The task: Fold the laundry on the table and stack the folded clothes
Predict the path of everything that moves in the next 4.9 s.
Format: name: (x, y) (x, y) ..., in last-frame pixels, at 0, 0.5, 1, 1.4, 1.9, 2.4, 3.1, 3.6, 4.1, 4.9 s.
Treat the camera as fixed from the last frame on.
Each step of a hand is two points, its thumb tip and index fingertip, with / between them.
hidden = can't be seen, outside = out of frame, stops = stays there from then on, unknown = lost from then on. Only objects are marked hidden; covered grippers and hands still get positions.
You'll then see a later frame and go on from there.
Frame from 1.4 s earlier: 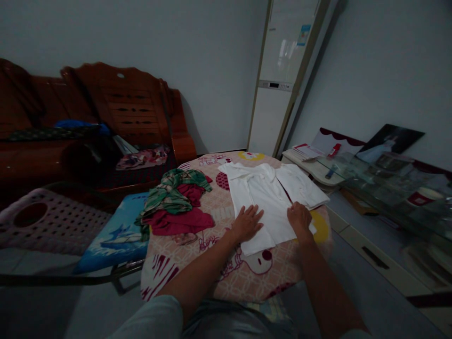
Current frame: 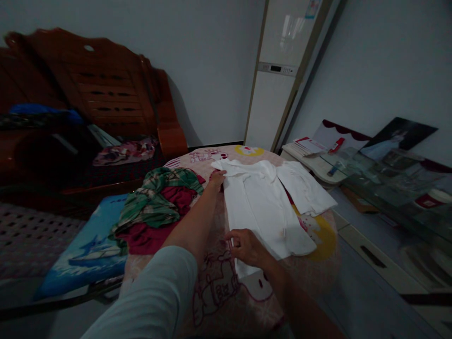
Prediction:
white T-shirt: (260, 205) (247, 209) (248, 209) (247, 210) (252, 209) (253, 210) (253, 209) (253, 209) (249, 210) (248, 209)
right hand: (231, 252)/(223, 243) (212, 255)/(205, 253) (265, 220)/(265, 219) (274, 229)/(275, 230) (312, 211)/(309, 209) (311, 213)/(309, 216) (308, 215)/(309, 219) (299, 215)/(299, 221) (274, 194)/(272, 194) (262, 158)/(257, 157)

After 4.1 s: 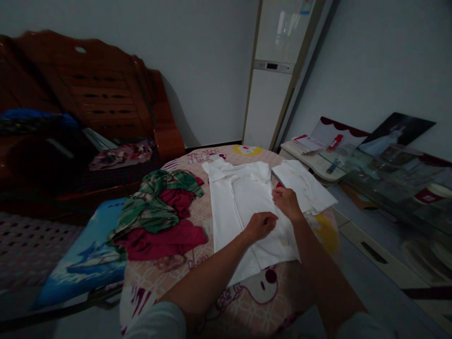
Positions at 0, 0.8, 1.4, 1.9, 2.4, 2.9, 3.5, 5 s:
left hand: (273, 224)/(279, 219) (281, 236)/(289, 231) (281, 237)/(288, 230) (273, 229)/(273, 236) (247, 187)/(246, 181) (261, 166)/(262, 163) (247, 180)/(247, 172) (272, 252)/(280, 246)
right hand: (273, 194)/(271, 193) (261, 157)/(256, 156) (257, 170)/(257, 175) (261, 179)/(259, 180) (272, 219)/(267, 218) (317, 219)/(312, 214) (275, 244)/(269, 239) (262, 178)/(264, 183)

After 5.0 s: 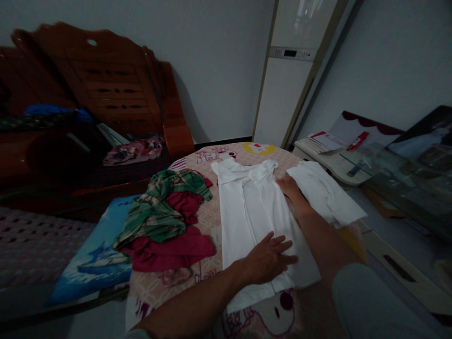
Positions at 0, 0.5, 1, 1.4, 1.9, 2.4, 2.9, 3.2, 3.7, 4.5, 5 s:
left hand: (288, 270)/(297, 262) (284, 261)/(291, 252) (261, 230)/(271, 229) (266, 238)/(275, 239) (243, 213)/(250, 210) (245, 189)/(245, 187) (248, 191)/(250, 182) (242, 200)/(242, 189) (259, 238)/(266, 237) (251, 198)/(252, 192) (257, 193)/(254, 182)
right hand: (276, 181)/(277, 185) (281, 192)/(278, 192) (292, 223)/(295, 229) (288, 262)/(285, 265) (269, 250)/(273, 258) (266, 268)/(266, 273) (265, 272)/(266, 273) (270, 266)/(270, 270) (283, 268)/(286, 277) (274, 278)/(273, 284) (279, 277)/(277, 281)

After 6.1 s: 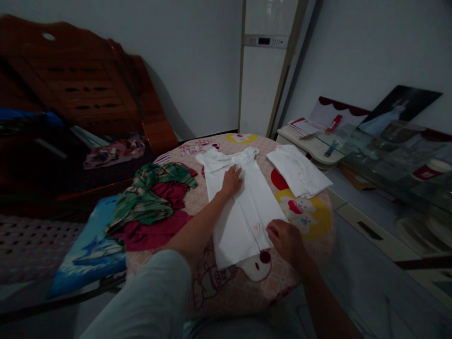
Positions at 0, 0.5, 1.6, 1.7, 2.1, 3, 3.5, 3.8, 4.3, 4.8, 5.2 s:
white T-shirt: (242, 201) (240, 198) (234, 179) (234, 179) (233, 200) (239, 211) (240, 212) (239, 211) (234, 209) stops
left hand: (240, 180)/(241, 171) (243, 264)/(253, 248) (226, 213)/(230, 201) (225, 209)/(230, 199) (211, 238)/(227, 238) (204, 168)/(203, 167) (202, 164)/(202, 162) (201, 164)/(200, 159) (198, 175)/(199, 176) (203, 180)/(201, 183) (203, 164)/(207, 161)
right hand: (270, 229)/(269, 233) (282, 240)/(269, 234) (262, 203)/(254, 195) (261, 200)/(255, 196) (264, 226)/(259, 229) (257, 159)/(254, 161) (254, 159)/(253, 157) (251, 159)/(252, 156) (239, 177)/(240, 181) (224, 191)/(221, 182) (227, 184)/(226, 184)

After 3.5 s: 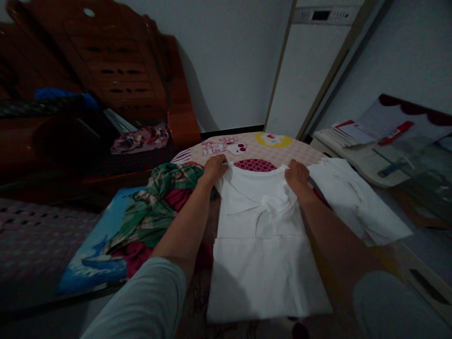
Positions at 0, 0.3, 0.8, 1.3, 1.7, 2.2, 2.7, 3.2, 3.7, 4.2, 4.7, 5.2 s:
left hand: (225, 168)/(226, 165) (224, 168)/(223, 161) (220, 182)/(220, 183) (225, 189)/(222, 192) (228, 173)/(233, 169) (215, 177)/(219, 171) (223, 181)/(230, 173) (221, 179)/(225, 167) (223, 182)/(229, 178) (237, 186)/(240, 178) (263, 218)/(265, 218) (266, 235)/(266, 235)
right hand: (288, 170)/(287, 166) (287, 171)/(287, 167) (269, 194)/(270, 199) (249, 209)/(246, 196) (253, 200)/(251, 199) (260, 198)/(257, 195) (278, 186)/(270, 183) (274, 188)/(273, 187) (269, 195)/(268, 195) (271, 193)/(270, 192) (271, 190)/(271, 192) (271, 189)/(270, 189)

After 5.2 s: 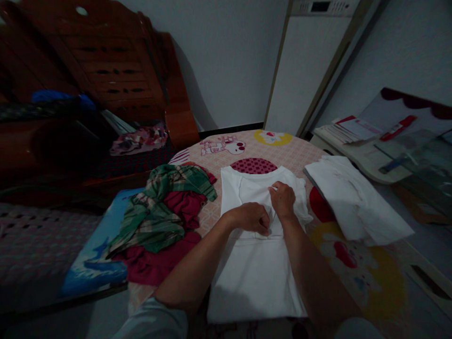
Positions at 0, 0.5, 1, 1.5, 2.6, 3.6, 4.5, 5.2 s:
left hand: (266, 235)/(266, 236) (269, 223)/(264, 222) (266, 227)/(265, 227) (262, 218)/(266, 221) (219, 182)/(221, 181) (270, 208)/(276, 205) (274, 197)/(277, 187) (252, 197)/(258, 189)
right hand: (271, 188)/(270, 188) (280, 183)/(276, 189) (277, 194)/(274, 190) (274, 193)/(272, 192) (276, 194)/(273, 192) (279, 211)/(282, 204) (282, 177)/(279, 172) (303, 183)/(300, 180)

